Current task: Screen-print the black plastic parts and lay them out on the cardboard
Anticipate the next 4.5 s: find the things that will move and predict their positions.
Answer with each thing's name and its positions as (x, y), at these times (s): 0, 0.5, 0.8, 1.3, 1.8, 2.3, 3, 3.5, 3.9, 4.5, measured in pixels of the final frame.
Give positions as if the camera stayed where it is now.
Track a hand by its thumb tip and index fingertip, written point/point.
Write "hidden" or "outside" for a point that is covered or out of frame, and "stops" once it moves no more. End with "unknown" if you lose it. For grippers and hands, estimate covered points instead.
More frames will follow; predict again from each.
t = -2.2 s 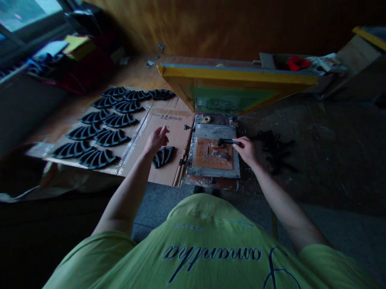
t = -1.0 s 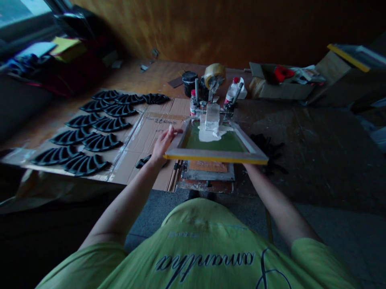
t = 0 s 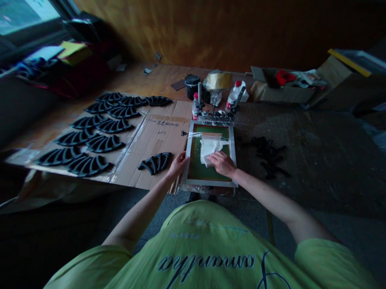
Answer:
yellow-edged screen printing frame: (210, 153) (214, 149) (224, 103) (227, 105) stops
small ink squeegee: (212, 159) (214, 99) stops
fan-shaped bunch of black plastic parts: (156, 163) (156, 163) (156, 163) (156, 163) (156, 163) (152, 163) (143, 128) (144, 104) (144, 103) (150, 109)
black T-shaped plastic part: hidden hidden (212, 155) (166, 165) (139, 170) (138, 170) (143, 133) (142, 109) (139, 107) hidden
black T-shaped plastic part: hidden hidden hidden hidden (261, 157) (210, 155) stops
left hand: (190, 158)/(188, 153) (183, 140)/(186, 140) (176, 105)/(185, 110) (169, 159)/(172, 165) (146, 166)/(145, 177) (169, 165)/(158, 162) (163, 147)/(160, 140) (159, 119)/(157, 115) (160, 116)/(156, 110) (172, 107)/(177, 115)
right hand: (213, 159)/(209, 160) (239, 118)/(242, 112) (217, 155)/(221, 155) (235, 160)/(234, 156) (255, 157)/(258, 155) (215, 155)/(211, 154) (213, 158)/(212, 155) (213, 158)/(213, 156) (212, 157)/(213, 156) (214, 156)/(209, 151)

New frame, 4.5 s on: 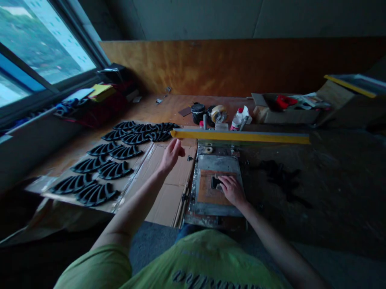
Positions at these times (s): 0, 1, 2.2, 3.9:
yellow-edged screen printing frame: (232, 138) (218, 182) (228, 156) (217, 135)
small ink squeegee: (221, 127) (216, 171) (221, 142) (221, 142)
black T-shaped plastic part: (216, 183) hidden (219, 184) (174, 182)
left hand: (180, 141)/(184, 145) (197, 183)/(192, 175) (181, 146)/(190, 150) (178, 188)/(174, 190)
right hand: (221, 184)/(216, 178) (218, 173)/(218, 171) (233, 170)/(236, 171) (270, 191)/(258, 180)

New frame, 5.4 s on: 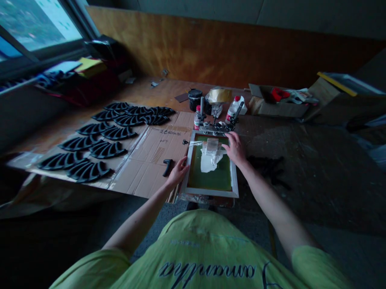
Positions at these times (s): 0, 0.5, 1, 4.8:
small ink squeegee: (212, 147) (215, 168) (212, 155) (211, 150)
right hand: (225, 145)/(226, 135) (217, 170)/(212, 171) (210, 162)/(207, 157) (211, 156)/(209, 147)

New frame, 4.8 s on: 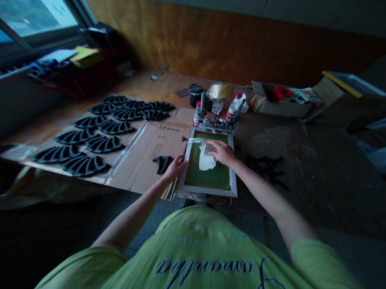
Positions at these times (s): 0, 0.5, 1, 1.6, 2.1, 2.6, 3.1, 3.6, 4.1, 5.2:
yellow-edged screen printing frame: (210, 162) (225, 112) (226, 113) (226, 113) (226, 114) (213, 163) (210, 163) (211, 163) (235, 131) (235, 112)
small ink squeegee: (210, 149) hidden hidden hidden hidden (214, 140) (212, 164) (210, 165) (211, 115) (211, 115)
black T-shaped plastic part: hidden (210, 163) (174, 158) (152, 163) stops
black T-shaped plastic part: hidden hidden hidden (245, 163) (206, 162) hidden hidden hidden (202, 162) hidden
left hand: (188, 161)/(185, 155) (176, 106)/(185, 109) (181, 161)/(182, 167) (159, 163)/(155, 167) (174, 106)/(185, 110) (185, 156)/(186, 154) (188, 165)/(186, 160) (188, 164)/(186, 158) (178, 118)/(190, 121) unknown
right hand: (210, 154)/(208, 145) (217, 163)/(221, 163) (222, 166)/(216, 166) (243, 168)/(243, 164) (212, 163)/(207, 159) (238, 145)/(236, 141) (215, 166)/(211, 167) (211, 166)/(208, 165) (237, 142)/(238, 145) (244, 158)/(248, 157)

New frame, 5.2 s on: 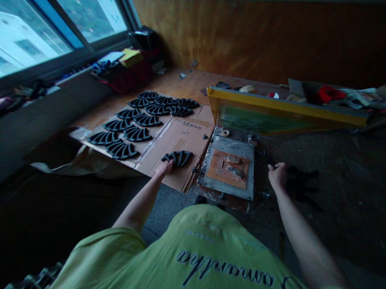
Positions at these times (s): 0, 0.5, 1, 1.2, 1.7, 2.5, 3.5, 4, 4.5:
yellow-edged screen printing frame: (264, 114) (259, 114) (228, 164) (228, 164) (228, 164) (259, 112) (264, 114) stops
small ink squeegee: (241, 116) (241, 116) (241, 116) (231, 152) (231, 168) hidden hidden hidden hidden
black T-shaped plastic part: hidden hidden (169, 159) (169, 159) (169, 159) (169, 159) (169, 159) (171, 158) (164, 149)
black T-shaped plastic part: (272, 163) (227, 165) hidden hidden hidden (229, 164) (183, 163) (161, 163) (161, 154)
black T-shaped plastic part: hidden hidden hidden hidden hidden hidden (287, 182) (228, 165) (227, 164)
right hand: (268, 166)/(273, 164) (233, 168)/(225, 163) (241, 147)/(246, 135) (232, 159)/(230, 158) (234, 170)/(228, 168) (239, 163)/(244, 163) (283, 183)/(288, 182) (234, 167)/(235, 168) (233, 166)/(231, 160)

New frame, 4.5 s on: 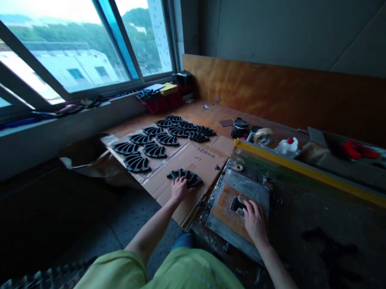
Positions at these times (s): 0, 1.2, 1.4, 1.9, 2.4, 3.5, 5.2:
yellow-edged screen printing frame: (296, 173) (296, 173) (286, 169) (242, 209) (240, 205) (273, 161) (255, 151)
small ink squeegee: hidden hidden hidden (250, 187) (245, 216) hidden hidden
black T-shaped plastic part: (238, 206) (235, 208) (240, 208) hidden hidden (239, 206) (190, 185)
left hand: (194, 189)/(189, 182) (217, 142)/(220, 141) (232, 142)/(235, 152) (218, 200)/(213, 188) (216, 200)/(214, 192) (228, 151)/(233, 152) (193, 191)/(184, 192)
right hand: (245, 210)/(242, 202) (227, 216)/(228, 201) (239, 225)/(235, 215) (254, 193)/(257, 179) (246, 219)/(242, 218) (245, 210)/(250, 211) unknown

